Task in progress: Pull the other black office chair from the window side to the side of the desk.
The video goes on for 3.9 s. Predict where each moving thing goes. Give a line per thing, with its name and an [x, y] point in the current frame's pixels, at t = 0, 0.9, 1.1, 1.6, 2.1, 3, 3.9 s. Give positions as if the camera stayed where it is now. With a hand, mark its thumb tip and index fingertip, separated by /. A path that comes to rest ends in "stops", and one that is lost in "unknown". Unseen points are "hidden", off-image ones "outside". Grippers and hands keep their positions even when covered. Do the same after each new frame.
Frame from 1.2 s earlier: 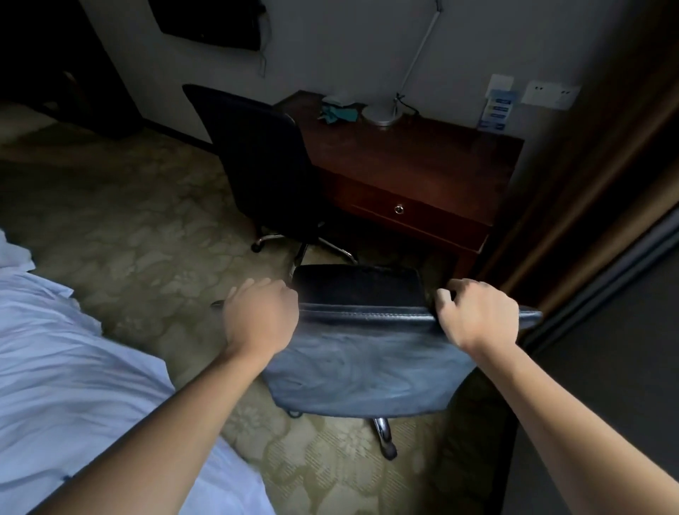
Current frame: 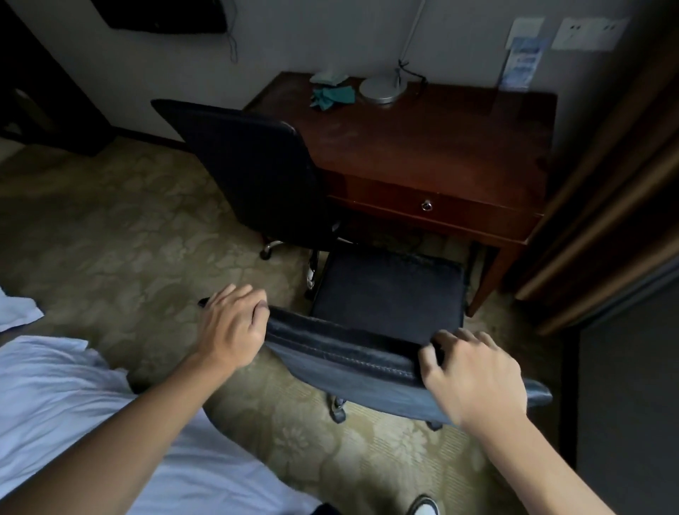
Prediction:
black office chair: [377, 345] [312, 253] [318, 241] [364, 203] [409, 157] [411, 164] [410, 170]
left hand: [260, 301]/[256, 317] [265, 231]/[261, 244] [286, 212]/[279, 223] [342, 157]/[336, 172] [381, 109]/[377, 123] [380, 112]/[375, 125] [377, 113]/[370, 129]
right hand: [428, 342]/[433, 354] [353, 259]/[355, 280] [371, 231]/[376, 243] [427, 171]/[432, 187] [466, 113]/[471, 127] [461, 118]/[466, 136] [459, 123]/[463, 142]

